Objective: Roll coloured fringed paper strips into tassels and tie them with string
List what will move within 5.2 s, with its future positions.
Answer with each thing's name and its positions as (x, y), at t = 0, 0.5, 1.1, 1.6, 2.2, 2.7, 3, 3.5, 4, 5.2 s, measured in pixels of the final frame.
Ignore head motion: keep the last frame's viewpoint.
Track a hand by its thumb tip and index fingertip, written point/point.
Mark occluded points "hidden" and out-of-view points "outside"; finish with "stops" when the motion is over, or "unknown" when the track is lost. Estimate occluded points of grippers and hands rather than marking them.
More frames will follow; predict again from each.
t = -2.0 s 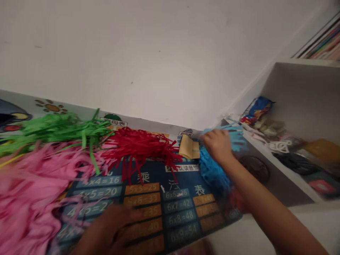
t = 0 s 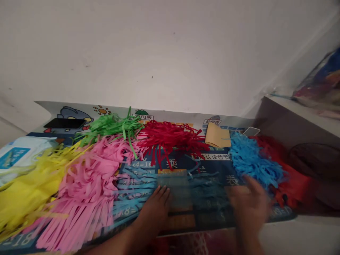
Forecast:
blue fringed paper strip: (178, 190) (172, 184) (173, 185) (173, 185) (180, 182) (177, 181) (177, 181) (170, 181) (174, 181) (175, 179)
left hand: (168, 206)/(172, 195) (156, 195)/(166, 195) (163, 182)/(162, 183) (163, 181)/(161, 183) (165, 183)/(169, 185) (169, 186)/(169, 187) (164, 183)/(169, 185) (165, 185)/(169, 186) (163, 177)/(161, 182) (167, 182)/(170, 180)
right hand: (230, 183)/(229, 176) (188, 192)/(182, 194) (183, 178)/(183, 181) (183, 179)/(183, 183) (198, 171)/(198, 170) (190, 181)/(187, 183) (190, 184)/(186, 184) (183, 189)/(176, 182) (186, 179)/(188, 183) (184, 185)/(182, 181)

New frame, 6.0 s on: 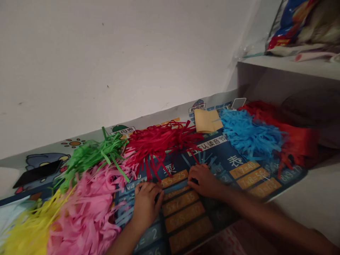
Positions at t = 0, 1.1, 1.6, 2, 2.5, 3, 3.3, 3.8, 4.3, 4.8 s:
blue fringed paper strip: (175, 187) (178, 187) (179, 188) (179, 186) (182, 224) (186, 225) (186, 212) (187, 200) (185, 200) (183, 196)
left hand: (162, 191)/(163, 194) (166, 193)/(173, 192) (169, 189)/(170, 194) (176, 192)/(180, 191) (167, 236)/(183, 224) (181, 222)/(185, 221) (182, 216)/(188, 216) (180, 204)/(185, 204) (183, 205)/(187, 205) (179, 195)/(185, 201)
right hand: (188, 182)/(190, 182) (184, 185)/(185, 185) (189, 182)/(190, 182) (186, 185)/(188, 186) (182, 225)/(184, 228) (185, 215)/(191, 220) (185, 208)/(189, 208) (188, 201)/(192, 203) (190, 200)/(193, 200) (211, 152)/(206, 151)

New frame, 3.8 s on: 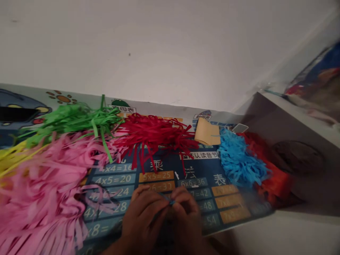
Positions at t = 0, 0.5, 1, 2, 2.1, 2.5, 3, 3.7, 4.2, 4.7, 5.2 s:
blue fringed paper strip: (172, 203) (169, 202) (166, 196) (160, 206) (160, 211) (156, 220) (155, 222) (155, 230) (156, 235) outside outside
left hand: (165, 205)/(169, 207) (165, 207)/(168, 208) (162, 195)/(165, 202) (160, 206)/(164, 205) (157, 210)/(162, 209) (158, 219)/(161, 222) (157, 227)/(159, 216) (155, 239)/(159, 242) (153, 241)/(153, 247) outside outside
right hand: (172, 204)/(174, 207) (173, 204)/(177, 205) (204, 163)/(199, 160) (168, 207)/(168, 206) (167, 210)/(168, 207) (164, 218)/(167, 217) (164, 223)/(163, 219) (165, 230)/(163, 237) (169, 243)/(166, 249) outside outside/(235, 254)

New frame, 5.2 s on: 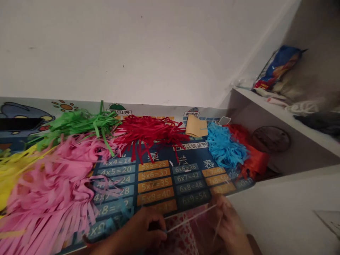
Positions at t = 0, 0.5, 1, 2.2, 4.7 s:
blue fringed paper strip: (117, 222) (127, 213) (125, 204) (147, 215) hidden
white string: (192, 217) (217, 198) (215, 198) hidden (222, 162)
left hand: (164, 237)/(164, 239) (163, 243)/(162, 242) (170, 214)/(170, 213) (154, 197)/(151, 197) (152, 144)/(146, 142)
right hand: (219, 204)/(215, 208) (279, 168)/(275, 172) (259, 165)/(249, 165) (161, 197)/(160, 180) (170, 123)/(171, 122)

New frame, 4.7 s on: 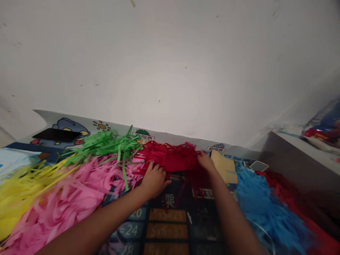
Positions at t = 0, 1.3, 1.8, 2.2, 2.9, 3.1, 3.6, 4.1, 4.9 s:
red fringed paper strip: (174, 157) (180, 156) (159, 146) (134, 168) (159, 226) (178, 236) (173, 240) (158, 233) (161, 243)
left hand: (171, 180)/(165, 175) (179, 161)/(180, 157) (149, 135)/(148, 132) (124, 164)/(130, 163) (136, 254)/(153, 232) outside/(171, 245) outside/(174, 252) (120, 241)/(135, 229) (150, 238)/(147, 247)
right hand: (193, 156)/(195, 155) (183, 161)/(181, 160) (170, 174)/(175, 168) (164, 187)/(163, 182) (175, 220)/(164, 209) (231, 216)/(216, 210) outside/(169, 252) (180, 249)/(170, 245) (173, 235)/(171, 241)

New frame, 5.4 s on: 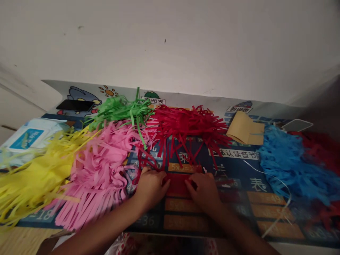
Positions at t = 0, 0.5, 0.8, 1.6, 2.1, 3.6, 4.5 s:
red fringed paper strip: (178, 185) (178, 184) (182, 184) (178, 177) (177, 177) (178, 177) (180, 179)
left hand: (168, 178)/(164, 182) (168, 177)/(167, 175) (173, 188)/(172, 187) (167, 177)/(165, 181) (166, 172)/(163, 175) (167, 174)/(165, 177) (174, 176)/(175, 177)
right hand: (187, 180)/(189, 184) (191, 178)/(193, 182) (197, 189)/(192, 186) (189, 177)/(192, 181) (189, 174)/(192, 176) (191, 174)/(193, 176) (188, 177)/(184, 176)

